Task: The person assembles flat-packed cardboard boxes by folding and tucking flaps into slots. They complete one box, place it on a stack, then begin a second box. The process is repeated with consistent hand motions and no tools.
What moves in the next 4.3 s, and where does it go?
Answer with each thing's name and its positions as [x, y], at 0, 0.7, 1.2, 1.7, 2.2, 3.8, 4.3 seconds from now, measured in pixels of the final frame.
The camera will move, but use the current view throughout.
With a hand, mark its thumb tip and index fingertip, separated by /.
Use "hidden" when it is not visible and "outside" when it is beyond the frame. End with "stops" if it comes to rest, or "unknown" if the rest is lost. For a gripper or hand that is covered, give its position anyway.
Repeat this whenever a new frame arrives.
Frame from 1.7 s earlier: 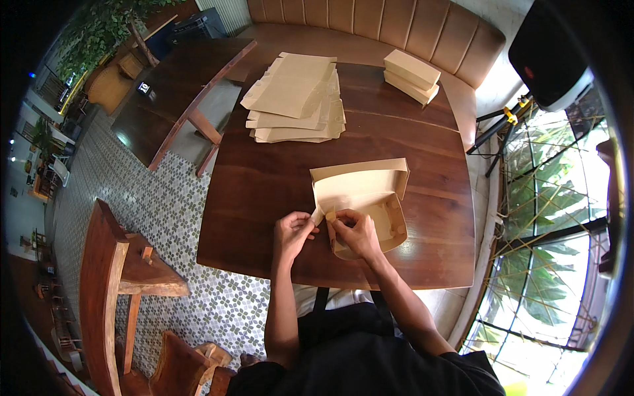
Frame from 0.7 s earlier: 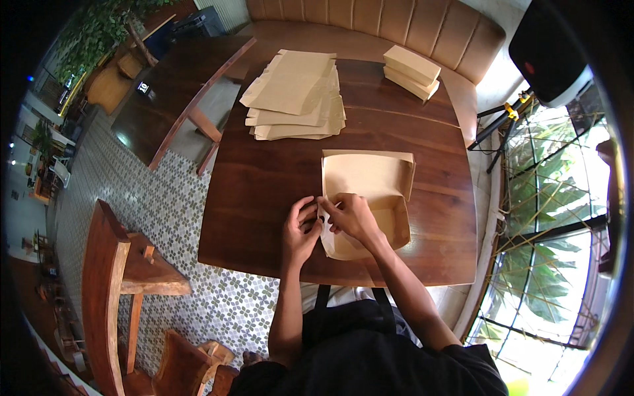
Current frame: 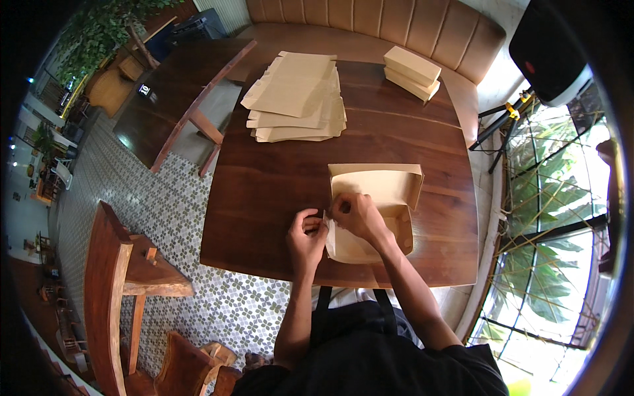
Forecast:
left hand: [323, 224]/[316, 210] [324, 224]/[317, 215] [325, 223]/[315, 216] [327, 224]/[319, 218] [323, 223]/[319, 221] [309, 196]/[318, 188] [332, 212]/[327, 203]
right hand: [335, 209]/[338, 209] [337, 222]/[336, 225] [335, 225]/[337, 227] [337, 223]/[335, 225] [332, 230]/[335, 225] [427, 204]/[428, 192] [413, 213]/[413, 200]

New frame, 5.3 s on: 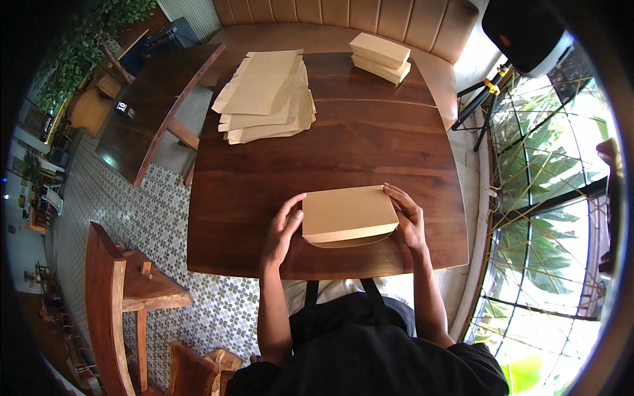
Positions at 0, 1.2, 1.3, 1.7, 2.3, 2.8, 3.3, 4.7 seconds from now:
brown cardboard box with hinged lid: [349, 216] [345, 199] [346, 200] [345, 198] [346, 196] [347, 193] [349, 188] [346, 185]
left hand: [304, 216]/[303, 195] [306, 215]/[306, 210] [306, 217]/[306, 212] [307, 217]/[307, 213] [309, 216]/[310, 217] [309, 217]/[311, 218] [308, 210]/[309, 207] [305, 204]/[307, 208]
right hand: [391, 207]/[387, 188] [385, 206]/[383, 206] [385, 207]/[385, 206] [385, 207]/[384, 206] [388, 204]/[384, 205] [388, 205]/[385, 200] [389, 201]/[379, 201] [389, 196]/[383, 194]

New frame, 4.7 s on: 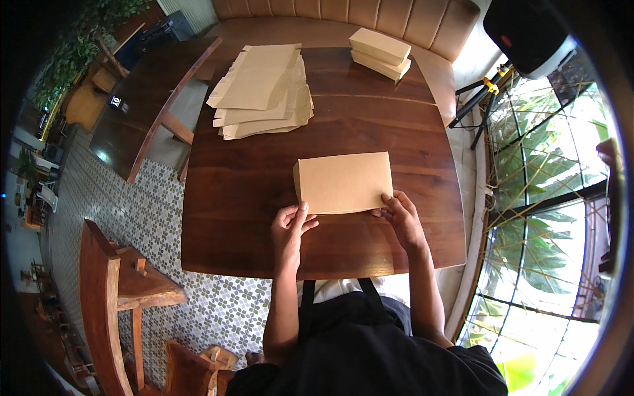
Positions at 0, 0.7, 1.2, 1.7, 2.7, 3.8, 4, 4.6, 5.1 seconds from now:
brown cardboard box with hinged lid: [344, 183] [351, 196] [345, 191] [343, 191] [343, 189] [338, 187] [321, 188] [323, 186] [393, 41]
left hand: [302, 203]/[304, 206] [328, 212]/[309, 174] [325, 203]/[308, 188] [322, 196]/[314, 189] [325, 194]/[318, 185] [297, 188]/[287, 181] [282, 195]/[273, 188] [284, 198]/[291, 192] [302, 187]/[307, 184]
right hand: [388, 195]/[382, 193] [400, 195]/[396, 195] [337, 186]/[335, 165] [338, 183]/[337, 166] [344, 173]/[337, 161] [328, 208]/[314, 187] [370, 186]/[376, 175] [364, 186]/[357, 184] [421, 50]/[418, 64]

